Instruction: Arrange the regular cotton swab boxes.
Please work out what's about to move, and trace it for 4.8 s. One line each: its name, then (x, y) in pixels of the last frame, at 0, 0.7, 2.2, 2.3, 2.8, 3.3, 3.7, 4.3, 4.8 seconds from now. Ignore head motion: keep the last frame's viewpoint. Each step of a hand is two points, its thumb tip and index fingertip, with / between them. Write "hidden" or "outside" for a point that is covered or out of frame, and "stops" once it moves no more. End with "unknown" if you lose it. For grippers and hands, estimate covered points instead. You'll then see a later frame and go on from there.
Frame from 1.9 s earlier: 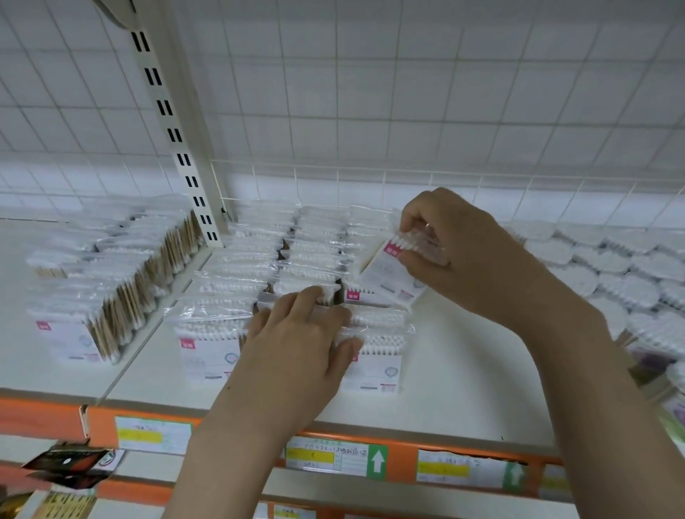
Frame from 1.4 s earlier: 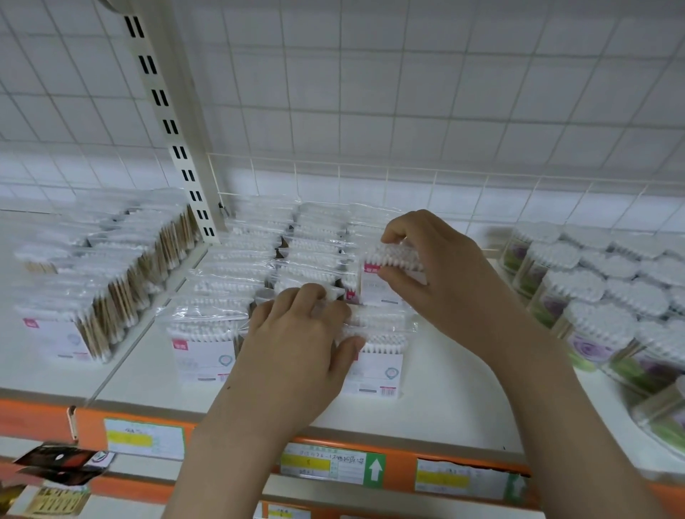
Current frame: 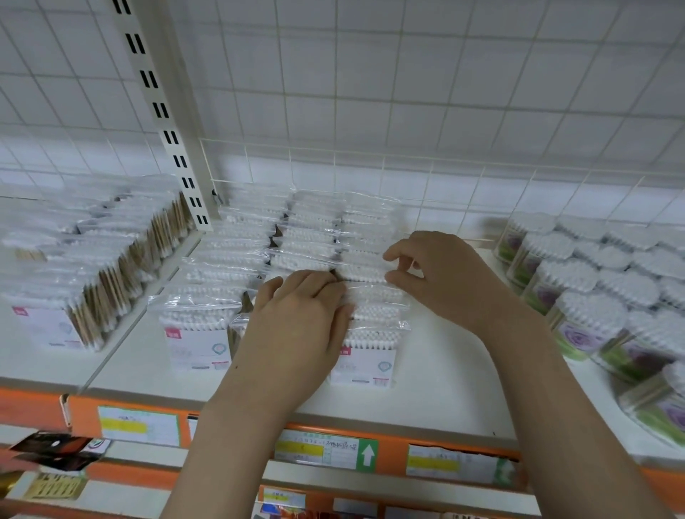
bagged cotton swab pack, pink logo: hidden hidden hidden hidden (360, 229) (361, 229) (364, 233) (399, 196) (377, 204)
left hand: (345, 303)/(340, 305) (353, 289)/(344, 269) (361, 247)/(351, 215) (357, 246)/(351, 219) (356, 252)/(353, 240) (355, 255)/(353, 249) stops
right hand: (388, 267)/(381, 256) (388, 268)/(374, 268) (403, 246)/(372, 241) (405, 245)/(372, 242) (384, 222)/(374, 213) (370, 235)/(374, 225) (376, 234)/(372, 226) (430, 181)/(408, 176) (391, 202)/(393, 181)

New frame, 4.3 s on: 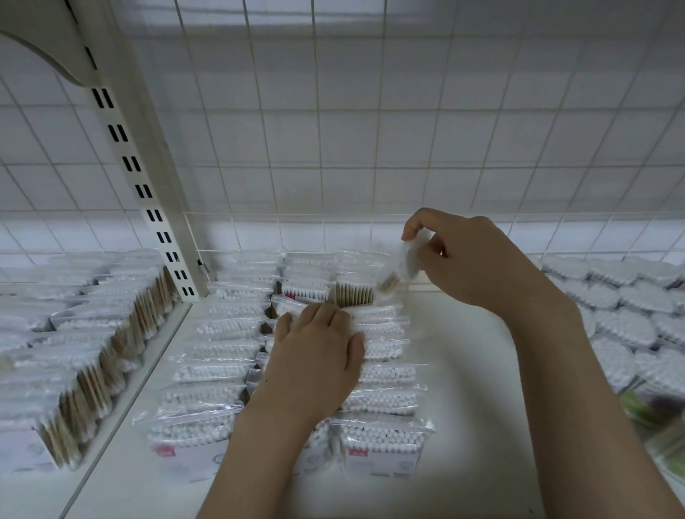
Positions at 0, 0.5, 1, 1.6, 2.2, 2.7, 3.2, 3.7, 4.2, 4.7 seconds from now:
bagged cotton swab pack, pink logo: (400, 268) (376, 272) (383, 251) (385, 277) (369, 297) stops
bagged cotton swab pack, pink logo: (355, 290) (355, 290) (355, 290) (355, 290) (355, 290) (355, 290) (363, 274) (387, 248) (401, 243) (379, 256)
left hand: (359, 325)/(351, 316) (360, 327)/(350, 311) (360, 324)/(352, 308) (360, 325)/(351, 305) (361, 323)/(352, 307) (368, 310)/(353, 303) (369, 314)/(352, 316) (370, 314)/(356, 308) (369, 315)/(354, 303) (369, 315)/(355, 300)
right hand: (426, 247)/(404, 243) (388, 267)/(387, 246) (396, 265)/(391, 199) (387, 294)/(390, 275) (382, 294)/(370, 271) (387, 277)/(375, 270) (382, 266)/(374, 273) (412, 224)/(400, 229) (397, 243)/(413, 231) (388, 254)/(381, 236)

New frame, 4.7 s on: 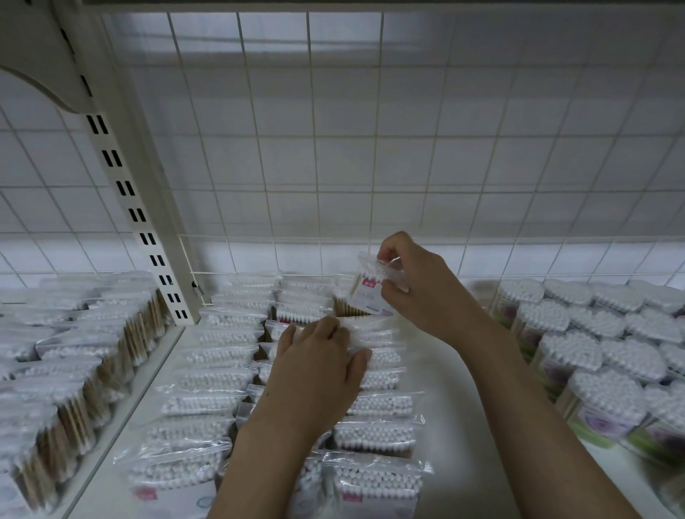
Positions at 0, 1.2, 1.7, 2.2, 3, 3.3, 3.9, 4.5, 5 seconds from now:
bagged cotton swab pack, pink logo: (377, 287) (364, 312) hidden hidden hidden hidden hidden hidden hidden
bagged cotton swab pack, pink logo: (346, 300) (346, 300) (357, 309) (364, 279) (368, 286) (362, 287) (357, 303) hidden hidden
left hand: (366, 344)/(352, 327) (359, 322)/(345, 325) (356, 323)/(344, 329) (358, 328)/(348, 329) (357, 329)/(348, 325) (358, 329)/(348, 325) (359, 325)/(351, 318) (332, 343)/(327, 315) (258, 487)/(252, 418)
right hand: (386, 281)/(379, 263) (363, 289)/(362, 279) (359, 291)/(359, 294) (399, 248)/(391, 255) (376, 268)/(374, 248) (366, 268)/(366, 255) (368, 281)/(366, 288) (361, 352)/(351, 330) (369, 461)/(335, 410)

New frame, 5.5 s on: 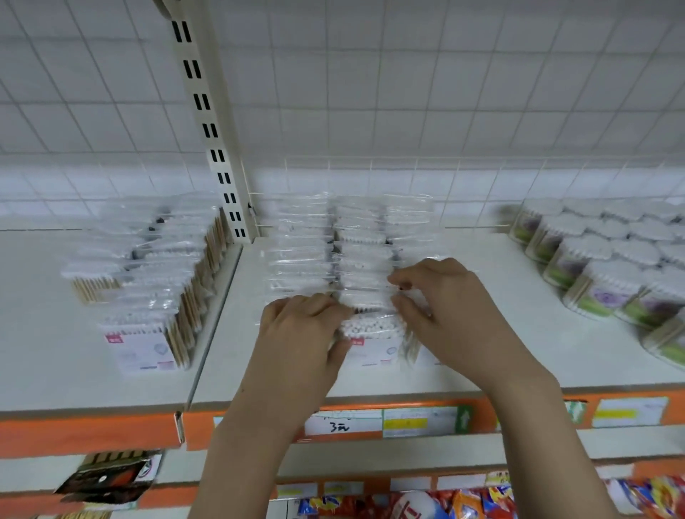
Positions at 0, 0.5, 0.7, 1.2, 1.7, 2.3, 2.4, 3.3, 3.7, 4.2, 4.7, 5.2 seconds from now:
bagged cotton swab pack, pink logo: (366, 300) (366, 300) (366, 300) (370, 279) (382, 228) (393, 264) (386, 277) (376, 298) stops
bagged cotton swab pack, pink logo: hidden hidden hidden hidden (374, 293) (374, 293) (374, 293) (366, 277) (373, 264) (385, 213) (381, 224) (369, 269)
left hand: (343, 350)/(350, 322) (338, 338)/(345, 322) (339, 338)/(341, 328) (321, 351)/(335, 339) (344, 321)/(351, 314) (349, 325)/(350, 314) (351, 325)/(354, 307) (365, 312)/(357, 289) (365, 306)/(357, 288) (368, 300)/(359, 280) (368, 301)/(358, 282) (363, 301)/(356, 288)
right hand: (394, 294)/(385, 277) (383, 289)/(375, 281) (386, 288)/(376, 288) (395, 255)/(384, 258) (439, 229)/(424, 230) (415, 260)/(414, 230) (407, 269)/(399, 238) (380, 271)/(376, 264) (387, 232)/(379, 242) (432, 205)/(418, 211) (410, 217)/(410, 208) (382, 251)/(364, 247)

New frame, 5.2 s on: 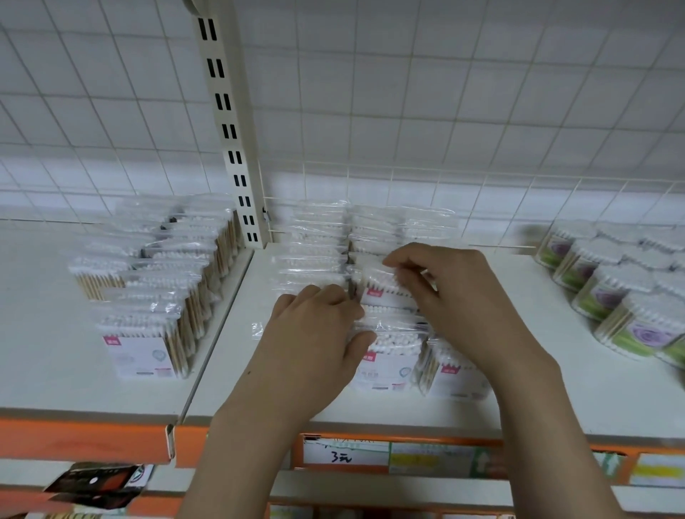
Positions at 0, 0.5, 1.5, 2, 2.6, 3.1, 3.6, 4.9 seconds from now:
bagged cotton swab pack, pink logo: hidden hidden (374, 263) (387, 233) (410, 211) (408, 216) (388, 241) (386, 256)
left hand: (376, 321)/(370, 305) (364, 293)/(369, 277) (372, 274)/(370, 288) (371, 274)/(366, 293) (373, 273)/(367, 291) (375, 275)/(362, 299) (376, 274)/(370, 281) (373, 248)/(362, 257)
right hand: (400, 267)/(381, 261) (409, 260)/(395, 255) (382, 256)/(380, 256) (410, 203)/(402, 210) (422, 191)/(425, 195) (427, 208)/(415, 198) (406, 216)/(389, 211) (405, 243)/(388, 242)

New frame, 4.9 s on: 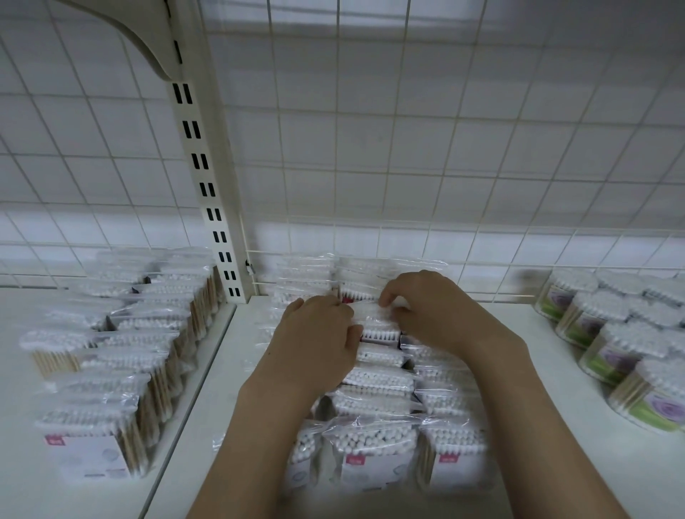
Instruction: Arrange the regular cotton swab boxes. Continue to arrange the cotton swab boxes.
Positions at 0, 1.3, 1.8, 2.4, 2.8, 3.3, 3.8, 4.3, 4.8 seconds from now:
bagged cotton swab pack, pink logo: hidden (371, 283) (370, 270) (365, 267) (373, 249) (391, 250) (399, 242) (364, 264) (366, 271)
left hand: (360, 314)/(349, 320) (351, 276)/(354, 266) (336, 293)/(340, 300) (337, 300)/(341, 303) (338, 299)/(345, 291) stops
right hand: (396, 303)/(377, 301) (394, 275)/(364, 278) (395, 263)/(376, 252) (387, 248)/(378, 248) (398, 222)/(390, 228) (387, 243)/(400, 227) (395, 225)/(410, 216) (370, 253)/(361, 241) (381, 256)/(366, 247)

